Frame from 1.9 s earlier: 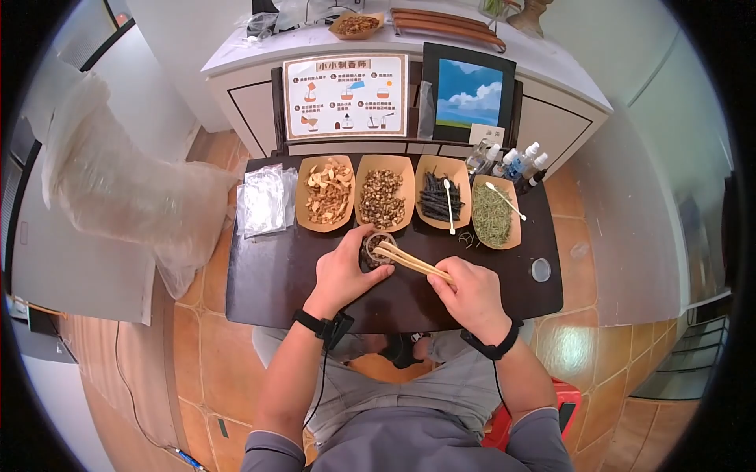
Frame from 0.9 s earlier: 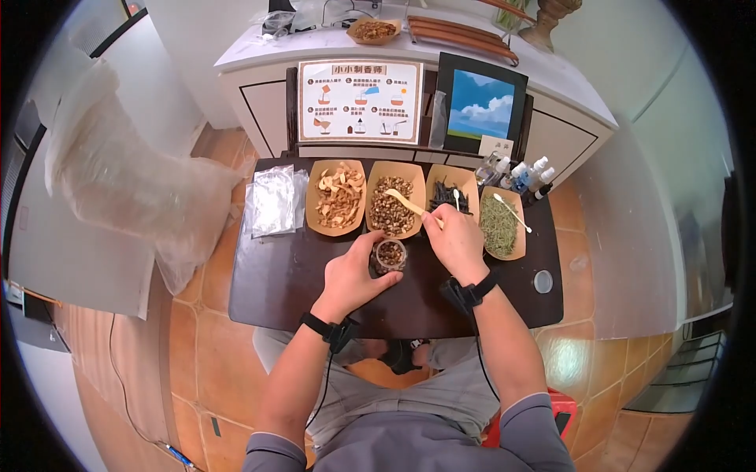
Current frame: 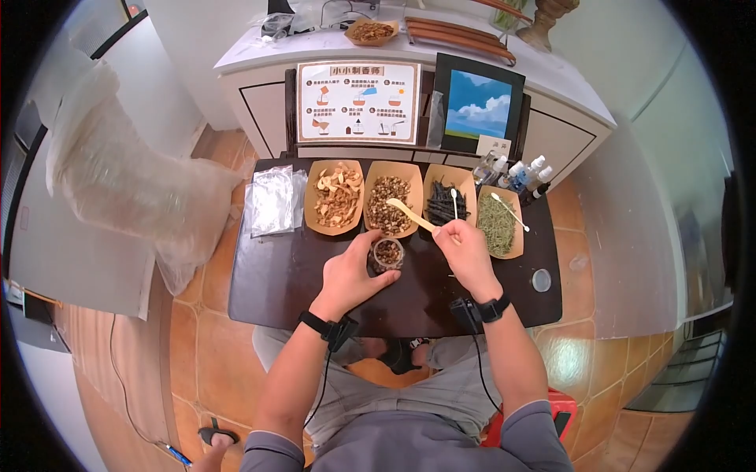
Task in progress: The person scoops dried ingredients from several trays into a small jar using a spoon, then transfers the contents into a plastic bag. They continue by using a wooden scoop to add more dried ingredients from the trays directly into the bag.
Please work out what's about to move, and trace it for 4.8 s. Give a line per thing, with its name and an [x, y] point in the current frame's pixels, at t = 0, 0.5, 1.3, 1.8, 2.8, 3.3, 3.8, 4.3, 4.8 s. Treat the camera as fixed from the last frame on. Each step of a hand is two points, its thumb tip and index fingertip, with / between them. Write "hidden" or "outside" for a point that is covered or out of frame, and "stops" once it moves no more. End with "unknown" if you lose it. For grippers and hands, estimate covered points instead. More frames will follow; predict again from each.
wooden tongs: [421, 221] [421, 265] [494, 229] [501, 232] [491, 225] [495, 227] stops
right hand: [436, 231]/[440, 240] [438, 279]/[447, 276] [503, 251]/[508, 254] [506, 256]/[509, 262] [491, 241]/[498, 248] [497, 244]/[505, 248] [457, 236]/[469, 245] [453, 234]/[459, 254] [452, 230]/[449, 249]

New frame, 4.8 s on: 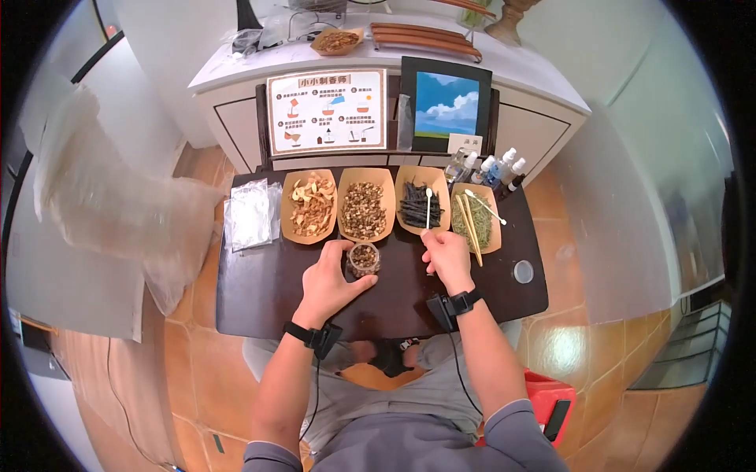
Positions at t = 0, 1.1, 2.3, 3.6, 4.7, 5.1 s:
small white spoon: [428, 212] [396, 229] [388, 226] [392, 250] [387, 225] [384, 224]
left hand: [372, 279]/[350, 247] [374, 277]/[344, 230] [373, 279]/[345, 237] [367, 276]/[347, 246] [367, 279]/[333, 233] [368, 278]/[335, 237]
right hand: [426, 230]/[425, 249] [409, 228]/[421, 235] [401, 224]/[398, 236] [416, 251]/[414, 261] [398, 222]/[395, 235] [402, 227]/[397, 235]

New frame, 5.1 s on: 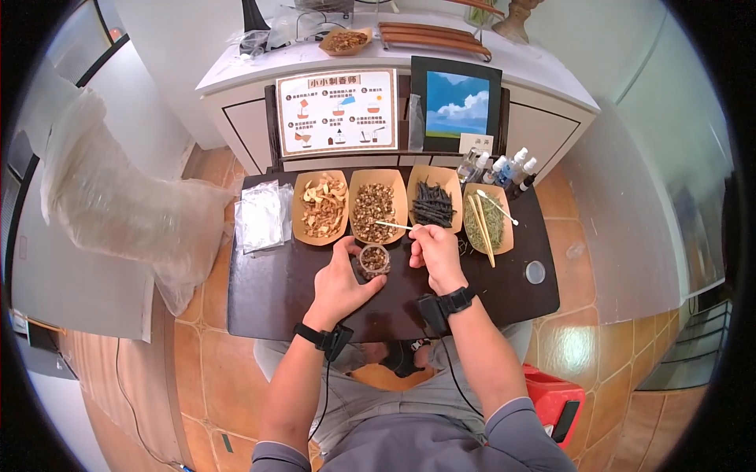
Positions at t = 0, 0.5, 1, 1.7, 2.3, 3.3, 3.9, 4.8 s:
small white spoon: [397, 225] [408, 231] [414, 235] [400, 233] [398, 227] [419, 227] [406, 222] [417, 227]
left hand: [381, 280]/[347, 238] [381, 278]/[353, 245] [383, 278]/[355, 245] [382, 281]/[348, 232] [382, 280]/[348, 232] [382, 280]/[351, 229] [381, 284]/[354, 231] [366, 265]/[355, 240]
right hand: [415, 228]/[410, 237] [431, 232]/[424, 244] [431, 243]/[434, 247] [411, 232]/[407, 243] [421, 233]/[416, 240] [433, 227]/[439, 237] [409, 221]/[416, 231] [434, 225]/[436, 240]

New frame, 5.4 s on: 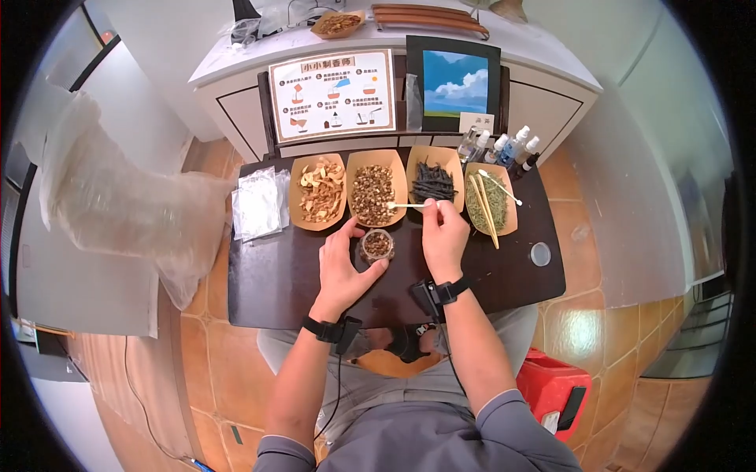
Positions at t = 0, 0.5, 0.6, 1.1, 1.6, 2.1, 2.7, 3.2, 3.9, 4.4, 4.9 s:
small white spoon: [412, 205] [402, 211] [401, 211] [403, 206] [401, 228] [415, 206] [402, 209] [399, 209] [408, 201] [408, 200] [400, 213]
left hand: [381, 264]/[356, 218] [382, 264]/[356, 218] [383, 265]/[356, 219] [381, 263]/[362, 235] [381, 259]/[358, 236] [386, 263]/[364, 236] [379, 255]/[353, 230] [377, 254]/[351, 230] [379, 255]/[343, 218] [381, 255]/[347, 217] [381, 255]/[350, 218]
right hand: [427, 200]/[431, 216] [418, 204]/[414, 220] [420, 203]/[413, 220] [430, 201]/[421, 216] [424, 220]/[422, 231] [432, 204]/[434, 215] [418, 206]/[411, 220] [425, 206]/[414, 218] [423, 204]/[423, 212] [422, 199]/[424, 211] [411, 208]/[407, 225]

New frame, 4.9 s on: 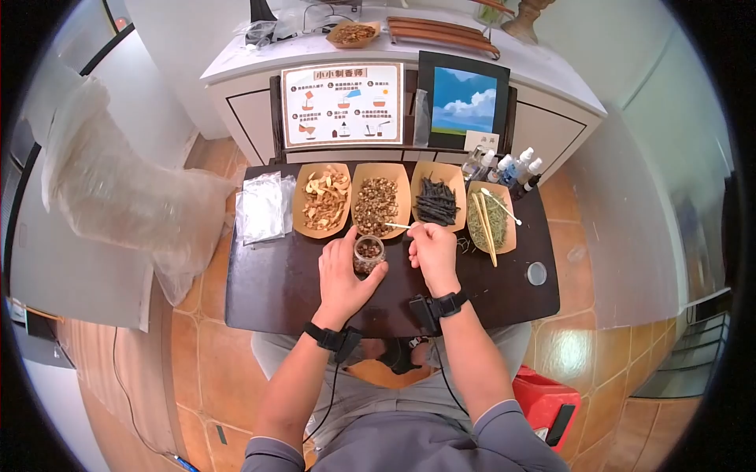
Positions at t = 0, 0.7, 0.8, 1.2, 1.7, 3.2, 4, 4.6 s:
right hand: [414, 223]/[409, 239] [429, 223]/[418, 234] [431, 224]/[420, 236] [423, 238]/[424, 243] [415, 223]/[412, 238] [415, 223]/[415, 237] [430, 226]/[419, 239] [436, 229]/[435, 240]

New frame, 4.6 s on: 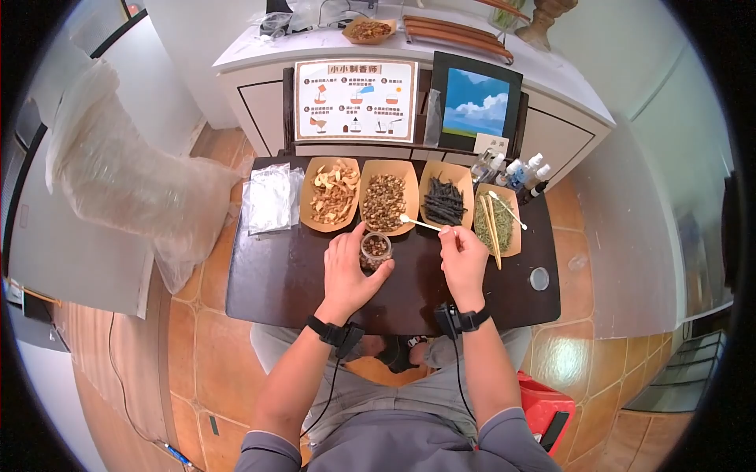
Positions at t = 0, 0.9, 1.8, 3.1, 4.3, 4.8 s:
small clear jar: [376, 249] [374, 250] [376, 251] [382, 258] [487, 250] [547, 229]
small white spoon: [425, 225] [410, 224] [411, 234] [413, 222] stops
left hand: [386, 265]/[362, 223] [386, 265]/[363, 224] [386, 265]/[363, 223] [386, 272]/[370, 244] [395, 288]/[384, 256] [389, 274]/[380, 257]
right hand: [443, 228]/[441, 239] [436, 226]/[425, 237] [438, 239]/[433, 247] [392, 270]/[406, 252] [483, 263]/[503, 242] [542, 230]/[553, 227]

